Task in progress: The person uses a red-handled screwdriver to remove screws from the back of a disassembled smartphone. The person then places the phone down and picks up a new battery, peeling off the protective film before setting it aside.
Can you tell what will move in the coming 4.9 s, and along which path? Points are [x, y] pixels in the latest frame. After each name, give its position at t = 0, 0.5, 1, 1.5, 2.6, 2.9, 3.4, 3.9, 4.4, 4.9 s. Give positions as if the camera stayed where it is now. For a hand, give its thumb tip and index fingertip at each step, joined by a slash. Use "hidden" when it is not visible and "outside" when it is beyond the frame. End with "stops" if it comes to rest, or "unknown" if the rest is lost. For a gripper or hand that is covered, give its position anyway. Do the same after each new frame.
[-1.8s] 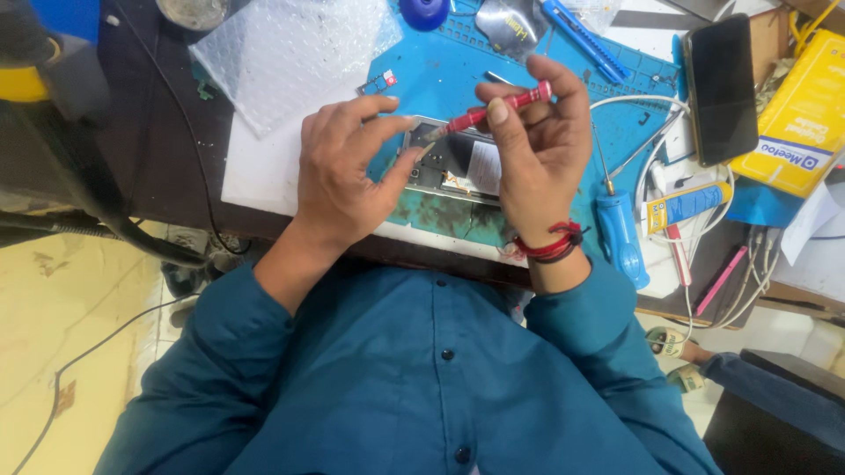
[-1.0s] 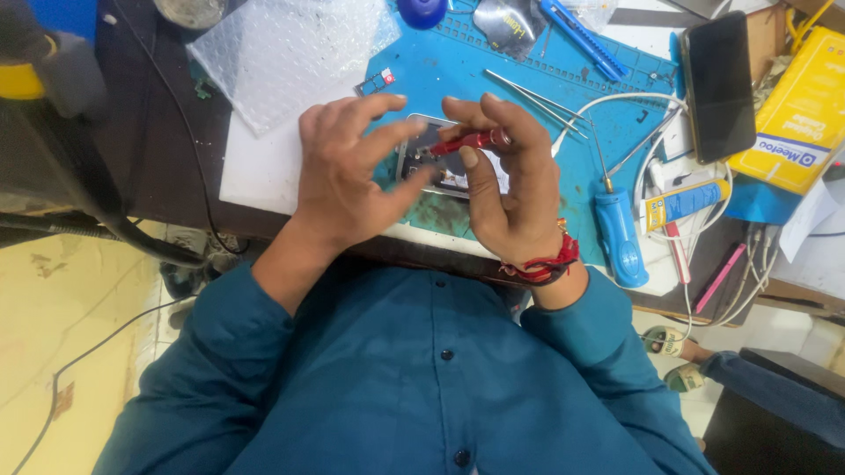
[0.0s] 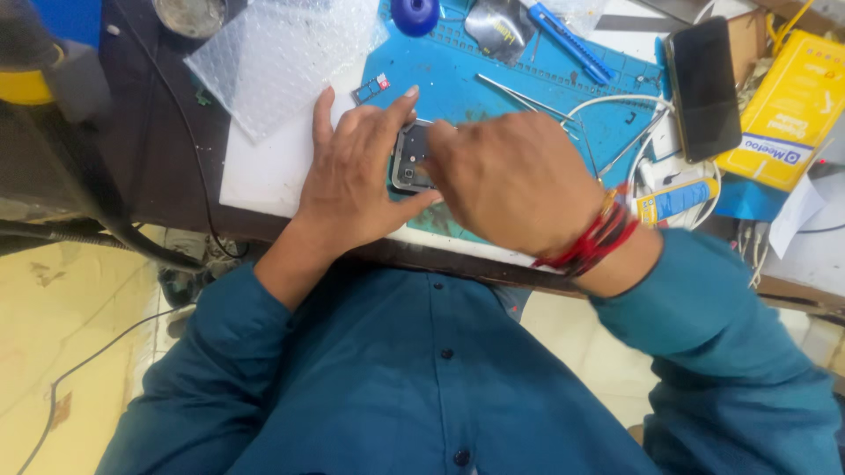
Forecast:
red-handled screwdriver: [453, 119] [457, 83] [460, 45] [471, 119] [463, 151] [456, 153] [455, 154] [454, 154] [468, 156] hidden
smartphone with printed screen film and open back: [422, 158] [422, 157] [451, 161] [451, 161] [451, 165] [451, 164] [448, 164] [449, 164] [444, 161] [435, 158]
left hand: [435, 200]/[410, 90] [433, 199]/[413, 93] [418, 161]/[403, 119] [398, 147]/[385, 115] [440, 203]/[417, 99] stops
right hand: [429, 171]/[453, 155] [419, 154]/[462, 155] [435, 27]/[453, 2] [473, 127]/[496, 104] [464, 156]/[468, 114] [459, 158]/[453, 126] [457, 163]/[445, 130] [459, 164]/[448, 131] [451, 159]/[471, 147] [440, 149]/[481, 154]

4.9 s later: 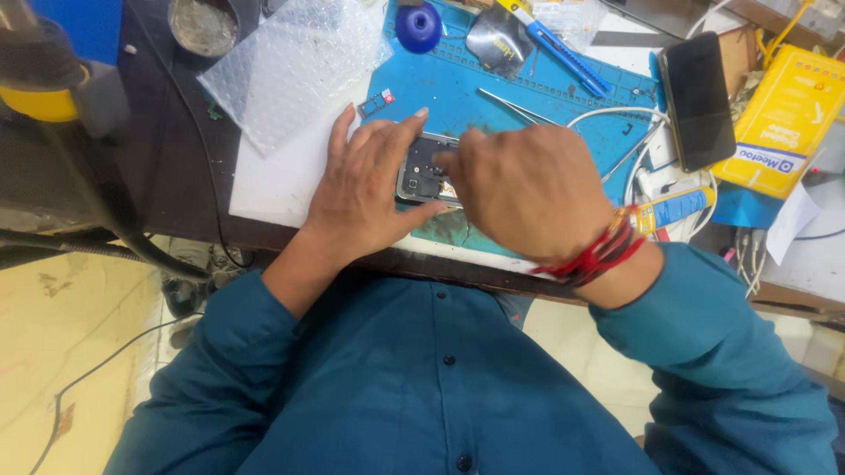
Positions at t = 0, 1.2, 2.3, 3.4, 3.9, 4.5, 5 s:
red-handled screwdriver: hidden [523, 174] [479, 192] hidden [471, 151] [495, 171] [476, 170]
smartphone with printed screen film and open back: [438, 169] [467, 173] [468, 172] [446, 169] [451, 171] [465, 172] [465, 172]
left hand: [441, 212]/[420, 112] [448, 214]/[426, 116] [446, 213]/[425, 115] [447, 208]/[426, 114] [448, 209]/[426, 112] [433, 189]/[425, 162] [416, 178]/[414, 169]
right hand: [443, 160]/[483, 165] [513, 180]/[530, 171] [484, 201]/[508, 188] [451, 176]/[497, 166] [458, 164]/[459, 118] [494, 172]/[534, 134] [463, 172]/[503, 128]

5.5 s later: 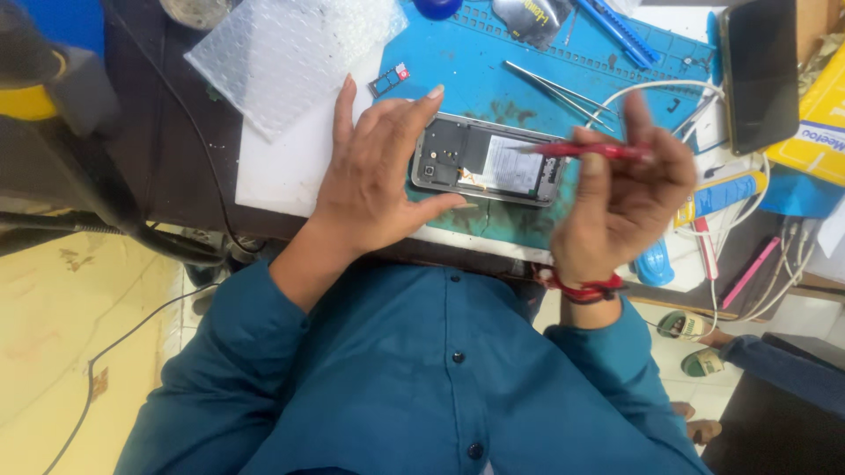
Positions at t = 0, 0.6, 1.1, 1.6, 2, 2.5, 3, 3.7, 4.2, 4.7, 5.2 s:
red-handled screwdriver: [581, 150] [631, 202] [614, 210] [592, 221] [578, 218] [569, 213] [570, 206] [578, 180] [636, 20] stops
smartphone with printed screen film and open back: [487, 161] [486, 167] [480, 166] [481, 163] [483, 160] [482, 160] [483, 156] [484, 157] [484, 154] [490, 161] [431, 119]
left hand: [461, 205]/[435, 90] [463, 216]/[433, 104] [448, 214]/[423, 104] [447, 211]/[424, 101] [451, 208]/[428, 95] [450, 203]/[428, 90] [456, 200]/[433, 88] [457, 199]/[435, 88] [434, 155]/[410, 93] [431, 213]/[452, 198] [443, 144]/[450, 121]
right hand: [595, 155]/[658, 133] [653, 208]/[718, 199] [622, 221]/[676, 214] [596, 233]/[643, 223] [580, 220]/[610, 215] [572, 216]/[612, 232] [586, 213]/[635, 235] [591, 169]/[609, 173] [493, 187]/[522, 125] [496, 197]/[510, 180] [584, 173]/[561, 137]

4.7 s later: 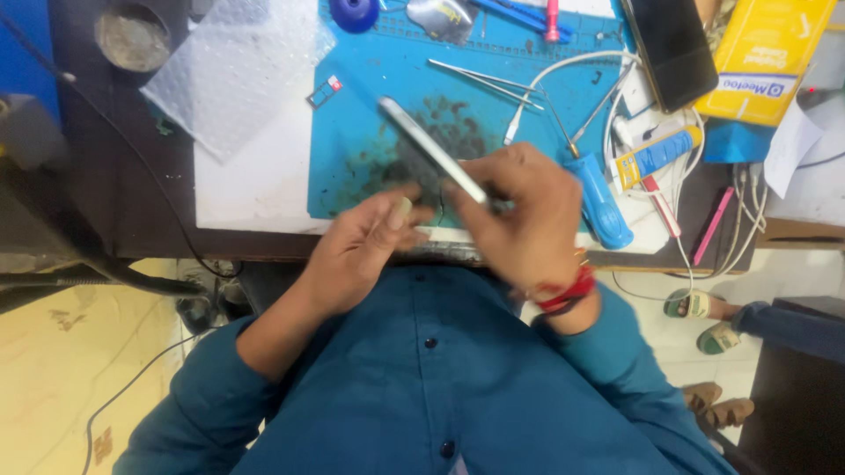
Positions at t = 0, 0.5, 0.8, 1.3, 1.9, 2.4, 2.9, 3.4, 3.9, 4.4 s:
smartphone with printed screen film and open back: [436, 153] [375, 124] [384, 93] [396, 80] [391, 78] [391, 75] [402, 105] [502, 167] [509, 197] [522, 205]
white charging cable: [561, 63] [559, 64] [568, 64] [595, 93] [602, 95] [605, 90] [585, 15] stops
left hand: [396, 215]/[416, 200] [393, 147]/[396, 125] [412, 115]/[413, 93] [414, 95]/[418, 73] [411, 96]/[415, 74] [421, 98]/[429, 82] [396, 153]/[427, 126] [498, 158]/[509, 97] [513, 178]/[524, 160] [517, 197]/[530, 178]
right hand: [449, 187]/[459, 169] [536, 156]/[505, 125] [512, 140]/[502, 122] [495, 129]/[499, 117] [488, 129]/[491, 121] [486, 120]/[494, 104] [481, 153]/[459, 148] [553, 146]/[544, 138] [539, 195]/[540, 182] [546, 209]/[548, 197]

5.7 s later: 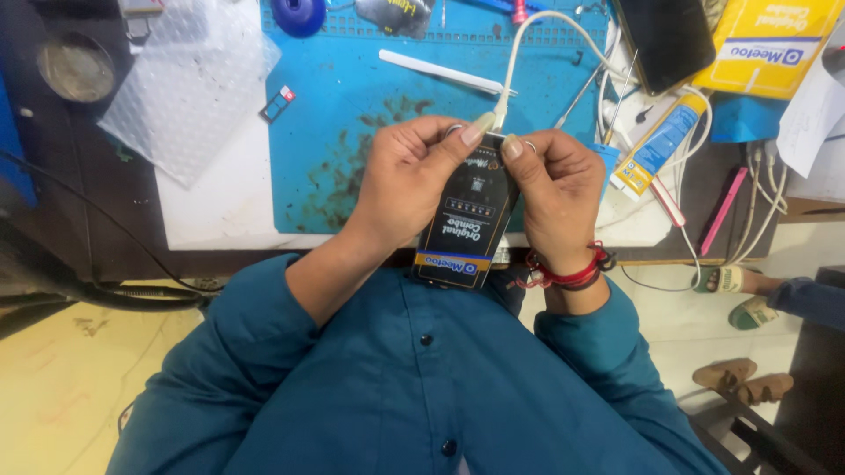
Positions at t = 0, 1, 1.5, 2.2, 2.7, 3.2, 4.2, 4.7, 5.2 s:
smartphone with printed screen film and open back: [469, 208] [461, 189] [457, 195] [450, 126] [502, 1] [508, 8] stops
clear bubble wrap pouch: [189, 100] [189, 100] [189, 100] [189, 100] [189, 100] [189, 100] [146, 39] outside [191, 98]
left hand: [472, 130]/[488, 135] [445, 181]/[470, 180] [449, 193]/[468, 174] [453, 113]/[452, 97] [549, 29]/outside unknown
right hand: [512, 145]/[509, 156] [520, 130]/[513, 141] [512, 133]/[503, 148] [498, 185]/[504, 163] [455, 199]/[460, 188] [454, 205]/[460, 199] [455, 201]/[458, 193] [313, 128]/[284, 99] [245, 78]/[232, 64]

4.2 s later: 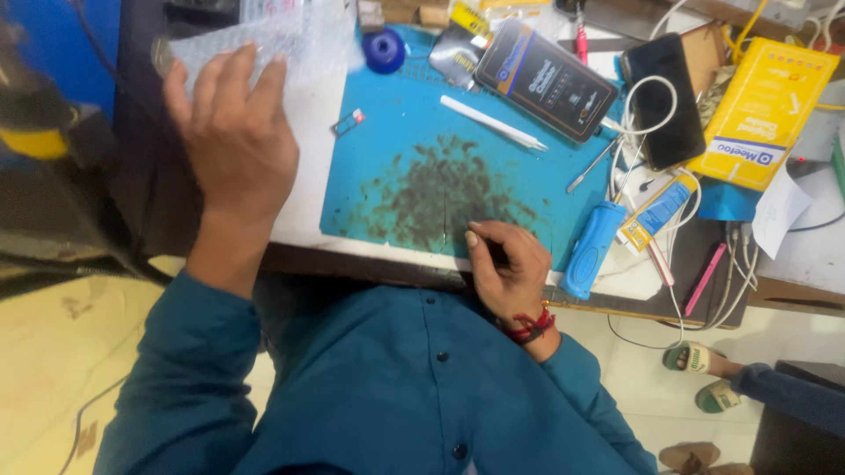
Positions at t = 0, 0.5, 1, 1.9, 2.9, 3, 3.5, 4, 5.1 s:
smartphone with printed screen film and open back: [547, 80] [547, 80] [547, 80] [549, 94] [530, 124] [531, 124] [509, 152] [516, 155] [523, 145]
clear bubble wrap pouch: [257, 50] [391, 26] [289, 102] [330, 142] stops
SIM tray with red and white card: [347, 123] [347, 123] [342, 120] [534, 243] [597, 233] [601, 240] [576, 240] [565, 231] hidden
left hand: [266, 85]/[278, 47] [342, 35]/outside [254, 150]/[245, 128] [520, 118]/[586, 38] [515, 115]/[541, 123] [521, 113]/[546, 119] [499, 144]/[529, 140] [510, 152]/[534, 144] [526, 136]/[543, 133]
right hand: [472, 235]/[476, 229] [373, 147]/[355, 119] [324, 96]/[317, 83] [524, 260]/[525, 246] [586, 255]/[616, 216] [597, 255]/[622, 218] [572, 250]/[600, 220] [558, 242]/[587, 216] [509, 252]/[550, 214]

